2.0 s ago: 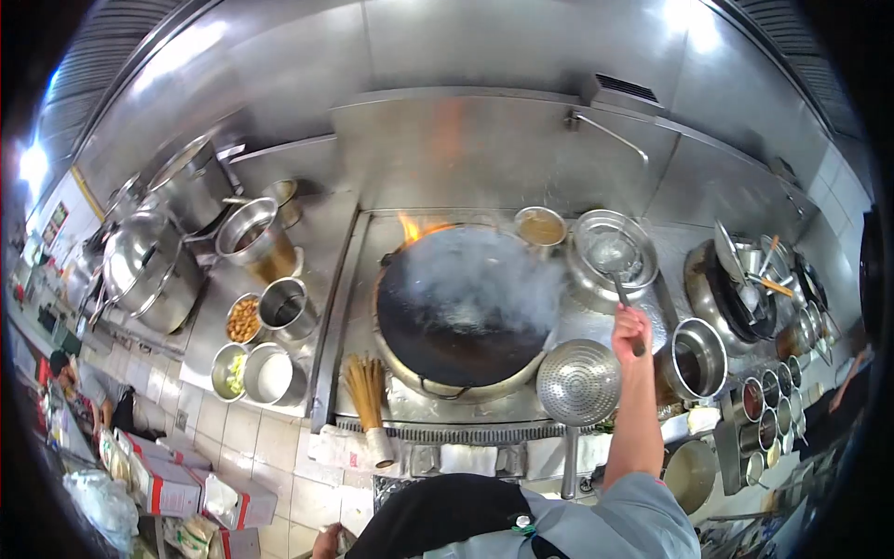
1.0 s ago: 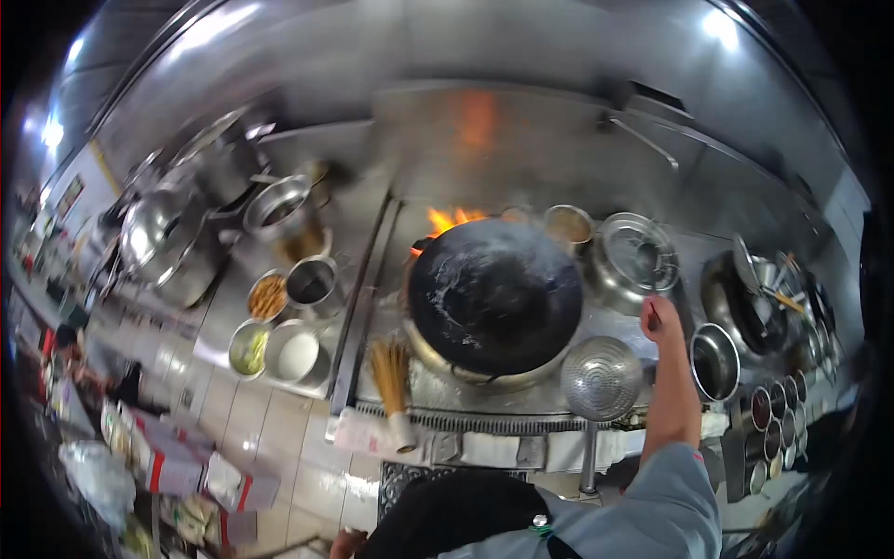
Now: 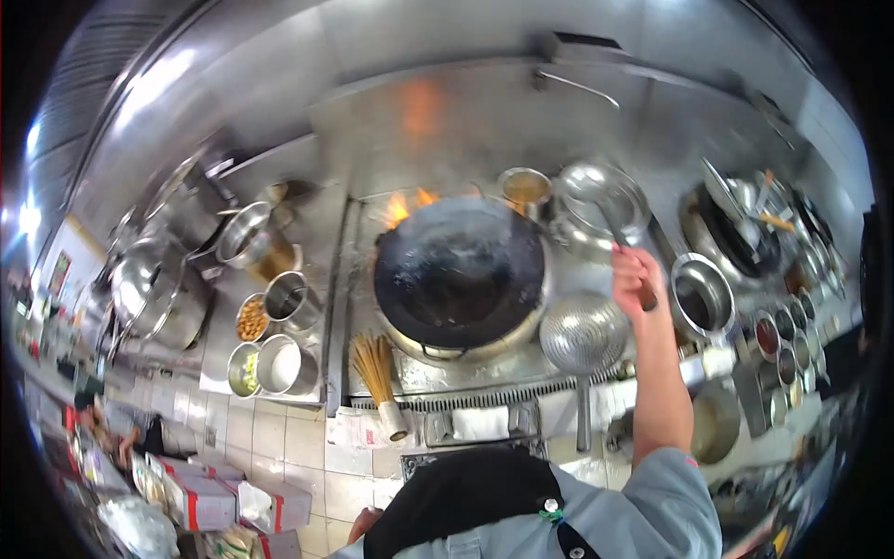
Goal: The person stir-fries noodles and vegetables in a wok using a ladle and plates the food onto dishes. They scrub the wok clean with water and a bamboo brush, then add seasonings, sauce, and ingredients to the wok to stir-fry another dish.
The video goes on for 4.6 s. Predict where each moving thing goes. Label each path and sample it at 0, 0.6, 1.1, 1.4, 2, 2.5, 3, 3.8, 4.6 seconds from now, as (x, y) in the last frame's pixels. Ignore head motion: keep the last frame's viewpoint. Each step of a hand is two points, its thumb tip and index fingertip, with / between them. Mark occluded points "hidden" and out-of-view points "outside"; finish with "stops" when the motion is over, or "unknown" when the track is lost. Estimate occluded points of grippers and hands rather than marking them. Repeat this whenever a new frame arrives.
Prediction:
long steel ladle: (615, 231) (579, 384) (570, 407) stops
bamboo wok brush: (379, 383) (379, 383) (377, 379) (387, 312) (502, 265) (452, 242) (514, 239) (539, 267) (573, 241)
small white cloth: hidden hidden (312, 492) (308, 504) (321, 495) (296, 471) (436, 363) (351, 315) (411, 362)
left hand: (390, 511)/(385, 515) (330, 502)/(330, 503) (320, 494)/(322, 498) (314, 502)/(317, 507) (322, 486)/(326, 488) (282, 454)/(297, 452) (431, 336)/(447, 339) (362, 327)/(356, 308) (410, 344)/(413, 336)
right hand: (628, 249)/(621, 248) (547, 457)/(567, 443) (375, 420)/(392, 385) (424, 372)/(413, 327) (509, 286)/(515, 277) (446, 271)/(457, 265) (524, 268)/(528, 264) (533, 317)/(559, 296) (570, 288)/(582, 277)

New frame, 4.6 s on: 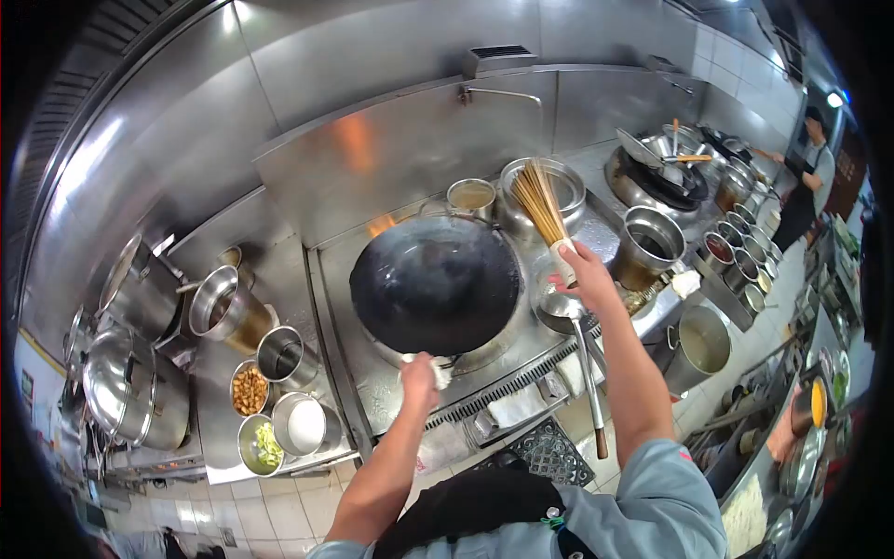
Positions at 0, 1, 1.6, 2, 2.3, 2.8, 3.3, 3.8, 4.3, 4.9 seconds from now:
long steel ladle: (584, 356) (584, 356) (584, 356) (584, 356) (584, 356) (580, 357) (346, 282) (224, 306) (325, 291) (275, 400)
bamboo wok brush: (546, 217) (520, 187) (405, 411) stops
small white cloth: (436, 372) (399, 452) (393, 463) stops
left hand: (429, 356)/(426, 349) (404, 447)/(380, 441) (408, 437)/(393, 419) (456, 427)/(448, 409) (424, 427)/(418, 411) (373, 514)/(366, 510) (406, 552)/(400, 552) outside outside (244, 420)/(239, 422)
right hand: (562, 250)/(563, 242) (523, 230)/(540, 206) (439, 456)/(450, 431) (508, 526)/(513, 520) (526, 521)/(536, 513) (581, 417)/(593, 408) (387, 378)/(387, 373) (224, 321)/(226, 324) (357, 328)/(331, 333) (304, 444)/(306, 431)

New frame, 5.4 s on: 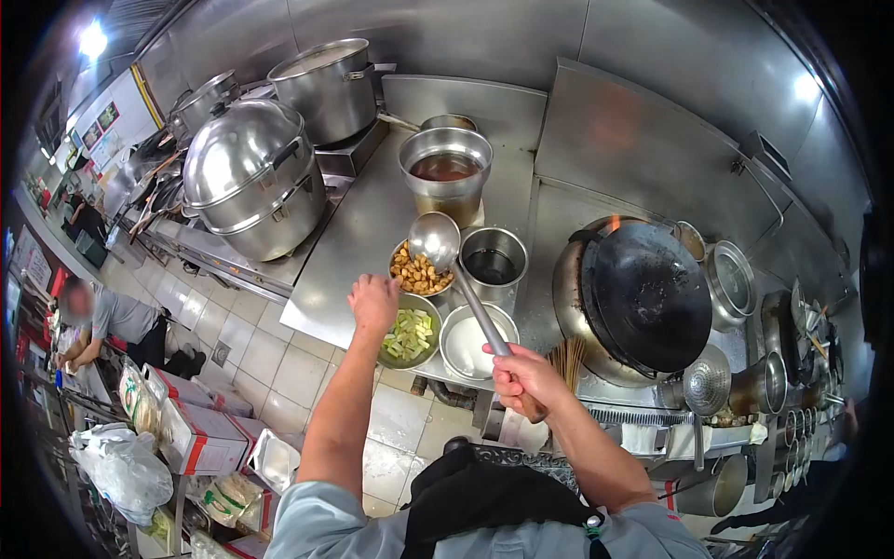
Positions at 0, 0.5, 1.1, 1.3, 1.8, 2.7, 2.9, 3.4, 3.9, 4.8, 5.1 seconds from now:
long steel ladle: (471, 298) (473, 304) (605, 336) (683, 353) (707, 369) (744, 430) (778, 482) (803, 464) (806, 465) (815, 463) (789, 435)
left hand: (396, 284)/(387, 284) (417, 334)/(412, 314) (384, 311)/(381, 310) (397, 306)/(399, 311) (398, 305)/(399, 304) (637, 281)/(639, 278) (662, 306)/(661, 300) (708, 456)/(701, 452) (725, 450)/(720, 445) (701, 469)/(697, 463) (650, 475)/(649, 466)
right hand: (498, 361)/(486, 352) (505, 362)/(491, 354) (606, 390)/(590, 380) (669, 414)/(656, 401) (683, 420)/(678, 407) (693, 479)/(697, 462) (738, 507)/(742, 499) (788, 472)/(787, 475) (802, 466)/(800, 472) (807, 485)/(805, 473) (783, 469)/(781, 454)

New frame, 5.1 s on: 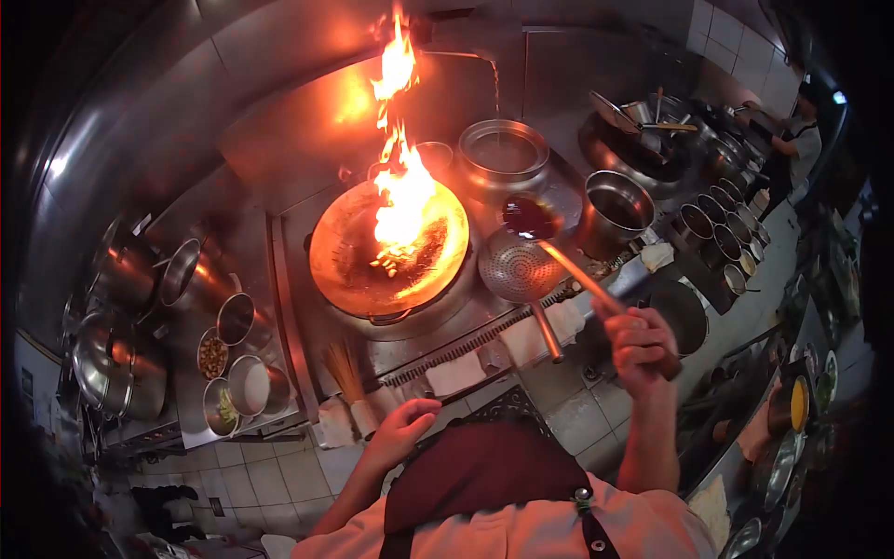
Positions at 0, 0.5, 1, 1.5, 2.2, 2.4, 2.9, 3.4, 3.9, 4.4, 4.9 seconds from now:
long steel ladle: (576, 274) (454, 261) (429, 257) (437, 277) (361, 339) (348, 364) (338, 383) (341, 388) (336, 389) (367, 340) (418, 272)
left hand: (432, 418)/(438, 406) (345, 440)/(349, 430) (257, 386)/(254, 380) (258, 385)/(251, 381) (259, 382)/(252, 375) (259, 382)/(253, 375) (261, 381)/(258, 376) (280, 335)/(279, 335) (268, 378)/(265, 378) (296, 267)/(292, 271) (309, 322)/(310, 312)
right hand: (639, 309)/(603, 300) (448, 310)/(448, 304) (431, 314)/(435, 298) (440, 343)/(437, 327) (376, 396)/(362, 381) (364, 413)/(350, 404) (353, 426)/(341, 419) (356, 428)/(342, 425) (351, 427)/(339, 425) (387, 390)/(363, 385) (418, 315)/(419, 311)

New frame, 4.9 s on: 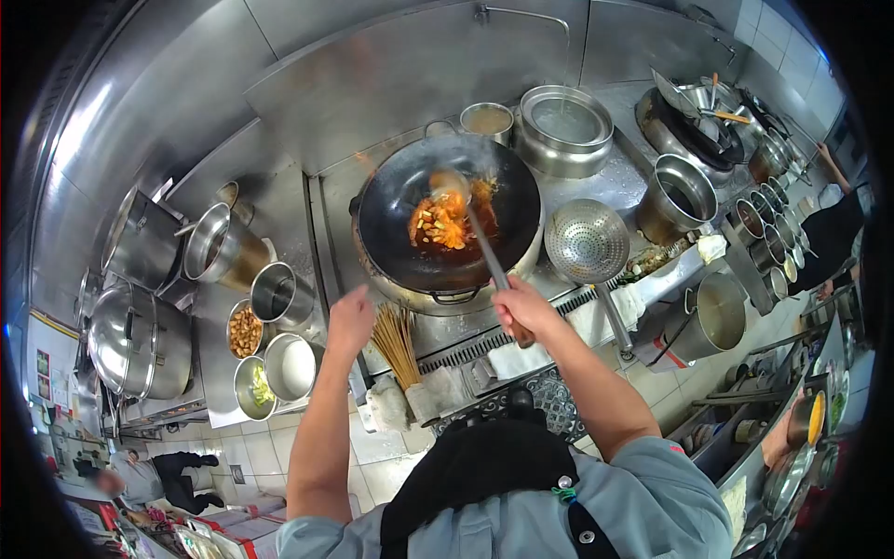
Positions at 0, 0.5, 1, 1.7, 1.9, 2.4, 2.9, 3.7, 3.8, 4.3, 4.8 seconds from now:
long steel ladle: (483, 245) (494, 270) (499, 250) hidden hidden hidden (500, 274) stops
steel bowl for carrot strips: hidden hidden hidden outside outside hidden (666, 530) (515, 181) (632, 343) outside outside
steel bowl for pale chunks: hidden hidden hidden outside outside outside outside outside outside outside (624, 555)
left hand: (366, 300)/(365, 287) (352, 364)/(347, 350) (360, 368)/(360, 353) outside outside outside (623, 484)/(625, 476) (485, 184)/(475, 166) (591, 315)/(586, 304) outside (570, 490)/(569, 484)
right hand: (495, 297)/(495, 292) (529, 319)/(529, 319) (541, 317)/(532, 282) outside outside outside (616, 547)/(634, 538) (596, 522)/(618, 514) outside/(594, 554) outside outside

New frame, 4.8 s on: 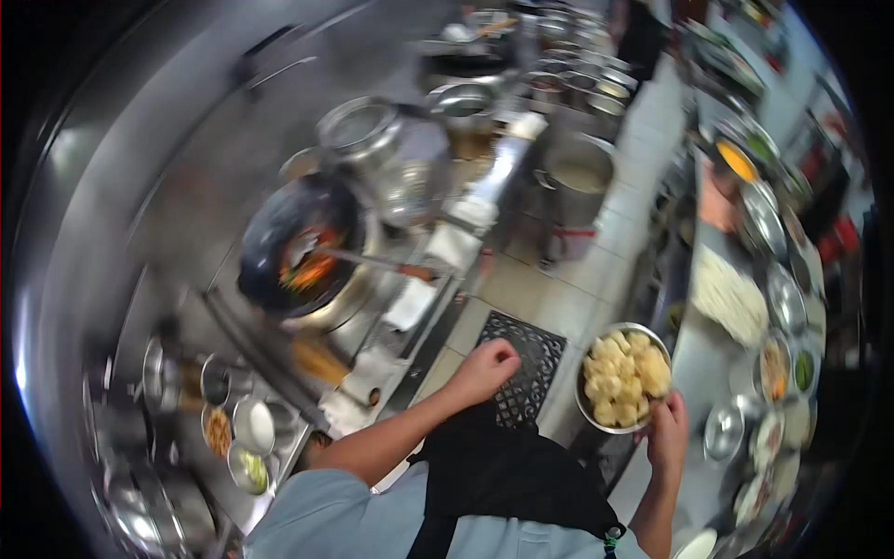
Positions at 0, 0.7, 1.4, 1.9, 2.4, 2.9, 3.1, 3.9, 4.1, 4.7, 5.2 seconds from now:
long steel ladle: (360, 260) (360, 260) (360, 260) (360, 260) (340, 253) (355, 241) (373, 253) (366, 257) (352, 247) (371, 265) (348, 247)
small white cloth: (342, 412) (339, 405) (397, 359) (383, 368) (333, 331) (341, 302) (336, 299) (339, 297) (343, 303) (341, 297) (367, 326)
steel bowl for pale chunks: (624, 377) (304, 194) (697, 351) hidden hidden hidden hidden hidden hidden hidden hidden
left hand: (516, 362)/(513, 360) (352, 411)/(325, 405) (421, 325)/(450, 343) (360, 347)/(386, 344) (312, 323)/(328, 314) (325, 287)/(328, 283) (320, 280)/(323, 276) (323, 287)/(326, 284) (329, 295)/(331, 290) (320, 288)/(327, 281) (345, 313)/(346, 304)
right hand: (654, 403)/(652, 401) (326, 196)/(328, 191) (684, 386)/(686, 382) (503, 313)/(508, 280) (359, 286)/(366, 274) (401, 255)/(402, 245) (416, 242)/(419, 235) (402, 253)/(400, 243) (390, 247)/(388, 238) (411, 269)/(407, 257) (388, 258)/(386, 245)

